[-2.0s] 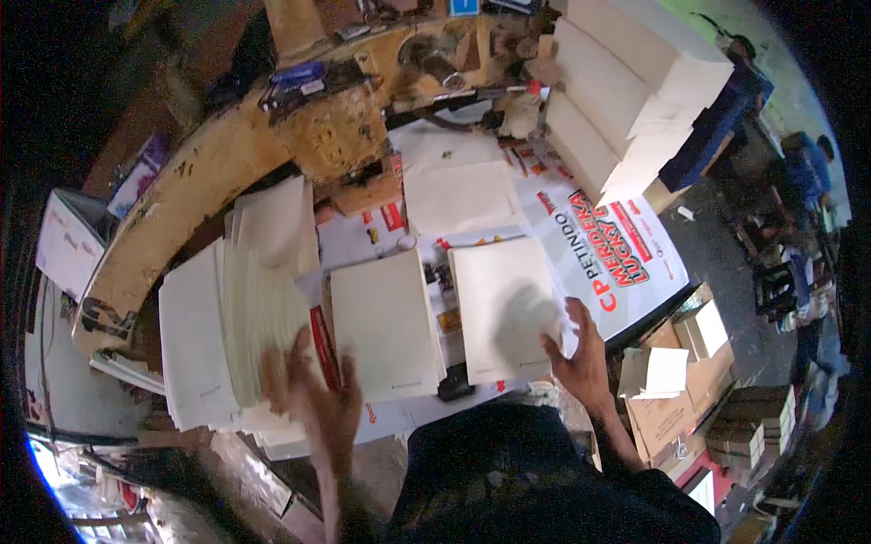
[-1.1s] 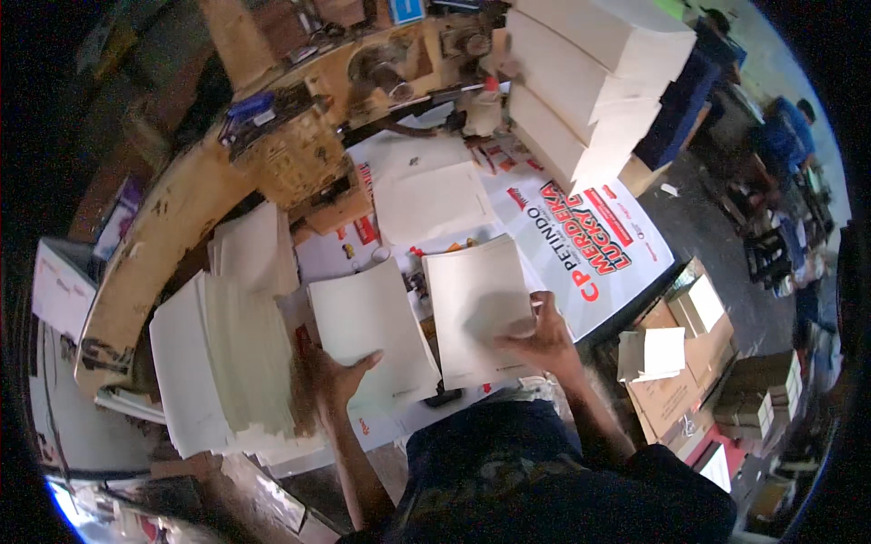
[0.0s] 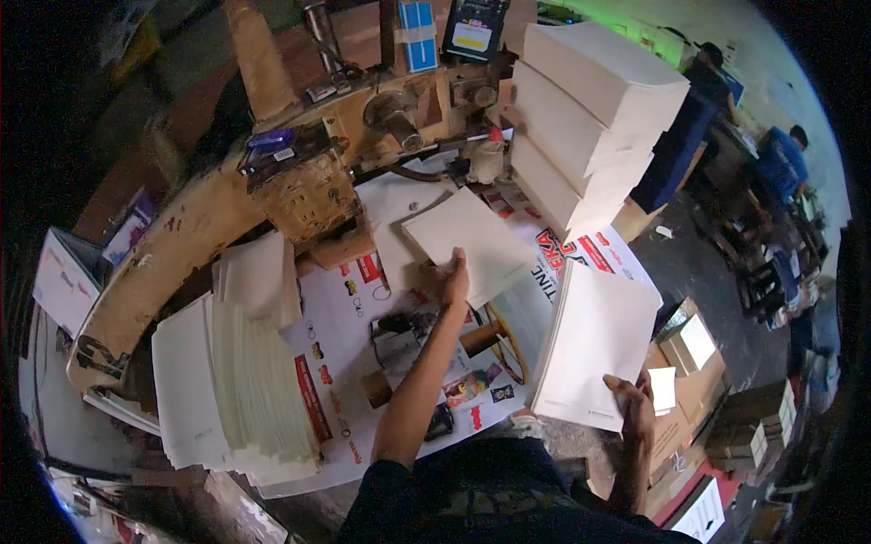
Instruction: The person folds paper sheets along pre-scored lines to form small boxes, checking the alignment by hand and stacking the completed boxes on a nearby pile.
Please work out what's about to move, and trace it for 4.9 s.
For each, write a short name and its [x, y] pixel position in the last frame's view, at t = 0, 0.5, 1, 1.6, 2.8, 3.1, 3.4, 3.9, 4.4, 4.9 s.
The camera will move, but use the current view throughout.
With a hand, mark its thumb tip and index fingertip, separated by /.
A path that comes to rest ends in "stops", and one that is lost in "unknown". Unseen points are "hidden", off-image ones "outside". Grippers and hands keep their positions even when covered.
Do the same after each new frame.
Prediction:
stack of folded cream sheets: [470, 245] [490, 266] [471, 259] hidden hidden hidden hidden hidden hidden hidden
stack of folded cream sheets: [596, 345] [564, 286] [520, 286] [525, 276] [522, 268] [523, 288] [517, 292] [513, 298] [529, 280] [498, 222]
left hand: [458, 243]/[443, 246] [499, 295]/[456, 292] [504, 310]/[495, 301] [518, 317]/[507, 301] [515, 311]/[503, 301] [520, 308]/[504, 295] [517, 313]/[506, 303] [518, 312]/[499, 296] [514, 311]/[492, 295] [477, 225]/[475, 224]
right hand: [611, 379]/[619, 354] [579, 324]/[580, 302] [544, 321]/[553, 325] [397, 221]/[386, 210] [388, 271]/[371, 266] [434, 219]/[426, 207] [441, 211]/[435, 201] [424, 225]/[416, 221] [419, 247]/[422, 244] [394, 281]/[396, 274]

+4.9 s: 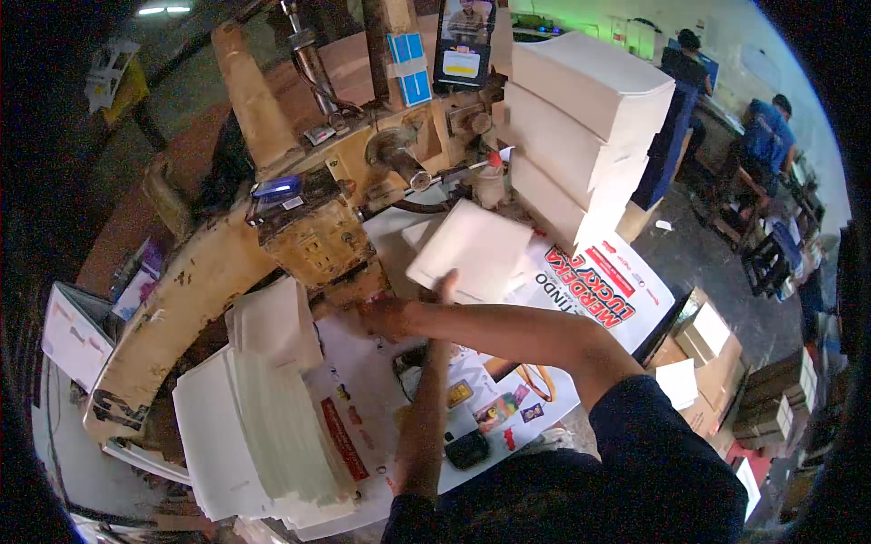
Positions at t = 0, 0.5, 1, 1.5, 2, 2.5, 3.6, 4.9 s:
stack of folded cream sheets: [471, 253] [425, 271] stops
stack of folded cream sheets: hidden hidden hidden hidden [212, 454] [207, 451] [457, 401] [414, 421]
left hand: [451, 261]/[448, 259] [447, 368]/[425, 342] [184, 491]/[165, 482] [203, 460]/[179, 453] [200, 462]/[159, 427] [201, 467]/[161, 425] [409, 444]/[398, 414] [404, 452]/[356, 442]
right hand: [381, 329]/[381, 322] [422, 276]/[420, 258] [447, 90]/[435, 45] [458, 71]/[441, 33] [457, 386]/[448, 361] [462, 406]/[459, 396] [460, 427]/[420, 397] [470, 63]/[458, 46]

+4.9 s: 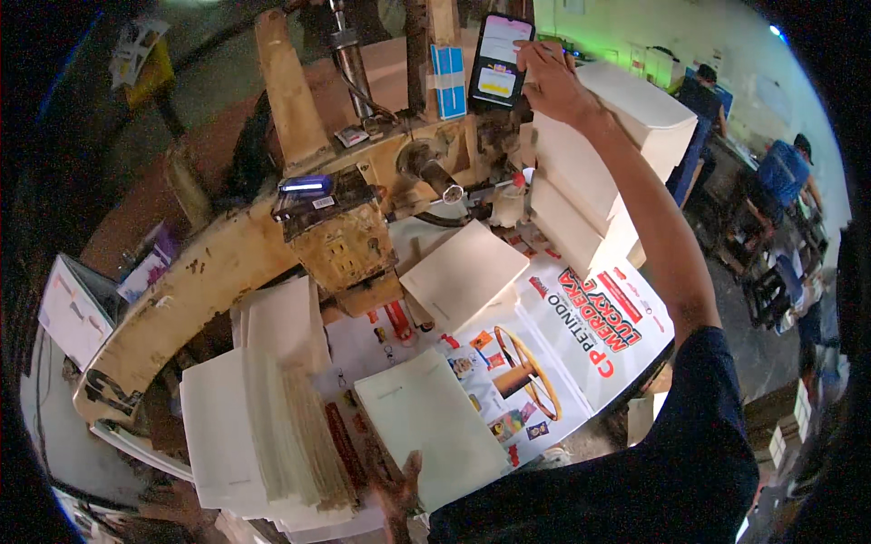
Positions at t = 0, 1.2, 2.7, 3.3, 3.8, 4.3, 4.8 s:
stack of folded cream sheets: [429, 424] [429, 424] [453, 429] [425, 410] [454, 391] [463, 396] [466, 385]
left hand: [414, 453]/[368, 438] [405, 453]/[380, 440] [440, 424]/[421, 421] [416, 451]/[371, 419] [460, 430]/[398, 394] [456, 444]/[404, 413] [460, 432]/[402, 401]
right hand: [532, 80]/[524, 61] [528, 93]/[524, 74] [475, 424]/[490, 411] [499, 424]/[494, 380] [503, 420]/[496, 343] [458, 466]/[392, 404] [461, 453]/[401, 401]

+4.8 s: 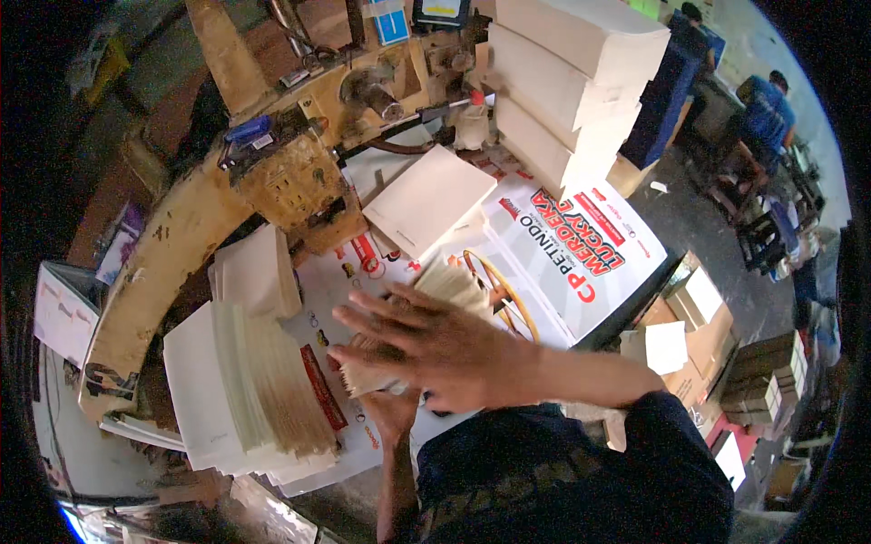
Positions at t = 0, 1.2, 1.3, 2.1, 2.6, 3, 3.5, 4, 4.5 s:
stack of folded cream sheets: [425, 316] [419, 328] [425, 324] [434, 321] [409, 316] [417, 323] [398, 318] [428, 374] [443, 357]
left hand: [430, 367]/[367, 339] [431, 352]/[384, 333] [433, 353]/[387, 335] [426, 359]/[390, 344] [418, 350]/[365, 338] [415, 367]/[391, 353] [387, 379]/[367, 367] [427, 383]/[389, 359] [443, 380]/[418, 360]
right hand: [420, 388]/[339, 335] [453, 269]/[403, 186] [454, 192]/[422, 126] [467, 12]/outside [468, 282]/[464, 235] [461, 334]/[464, 287] [464, 334]/[466, 289] [465, 368]/[459, 304] [492, 382]/[487, 257]

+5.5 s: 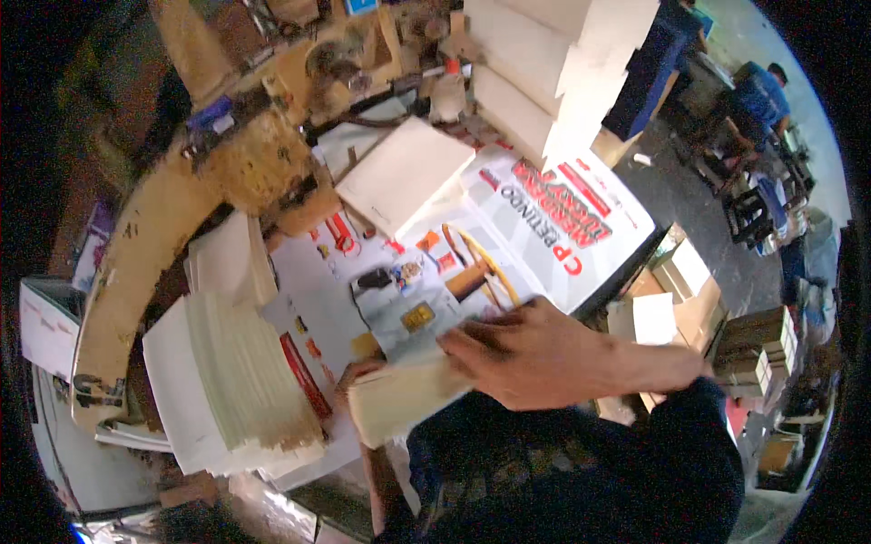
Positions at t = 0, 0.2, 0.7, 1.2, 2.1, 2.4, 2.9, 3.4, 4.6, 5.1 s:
stack of folded cream sheets: [422, 388] [432, 374] [421, 345] [405, 348] [496, 325] [518, 313] [588, 227] [580, 217] [592, 214] [592, 214]
stack of folded cream sheets: hidden hidden hidden hidden hidden hidden hidden hidden [187, 394] [322, 349]
left hand: [377, 384]/[364, 369] [376, 423]/[362, 410] [406, 401]/[364, 376] [398, 381]/[363, 364] [463, 385]/[440, 355] [507, 375]/[474, 350] [270, 437]/[249, 402] [189, 445]/[164, 427] [175, 404]/[139, 384] [268, 407]/[256, 360]
right hand: [469, 376]/[445, 334] [494, 374]/[486, 331] [482, 381]/[477, 320] [458, 351]/[458, 311] [541, 352]/[531, 338] [560, 320]/[549, 315] [596, 196]/[597, 196] [598, 188]/[610, 167] [485, 273]/[490, 261] [399, 368]/[363, 291]

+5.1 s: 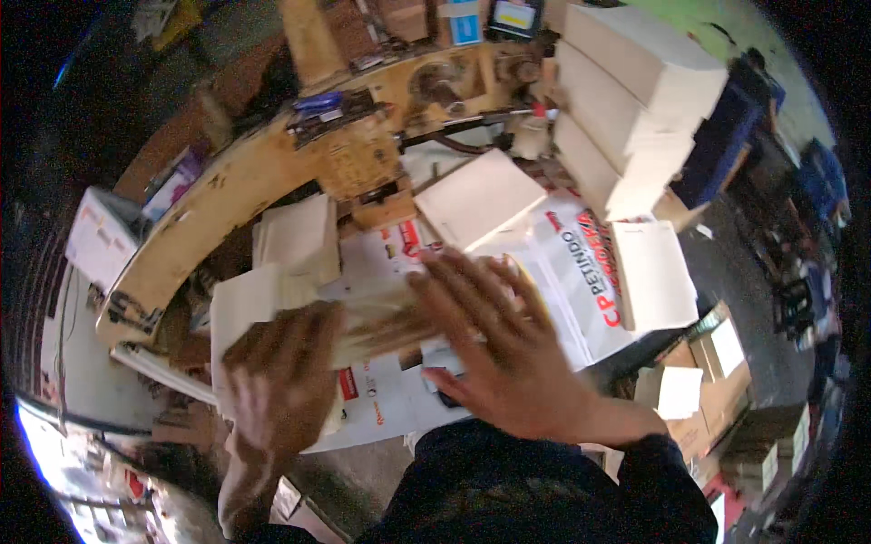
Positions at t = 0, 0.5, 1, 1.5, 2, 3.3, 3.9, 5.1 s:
stack of folded cream sheets: [388, 320] [452, 298] [466, 328] [483, 307] [489, 316] [493, 342] [494, 337] [471, 311]
left hand: [322, 355]/[328, 311] [392, 360]/[372, 327] [451, 363]/[405, 313] [422, 323]/[386, 301] [418, 345]/[393, 323] [476, 368]/[438, 330] [477, 369]/[431, 331] [473, 378]/[429, 336]
right hand: [446, 357]/[438, 281] [497, 343]/[505, 300] [498, 354]/[531, 258] [570, 102]/[567, 68] [549, 70]/[531, 51] [556, 67]/[538, 34] [559, 59]/[540, 34] [488, 369]/[458, 269]

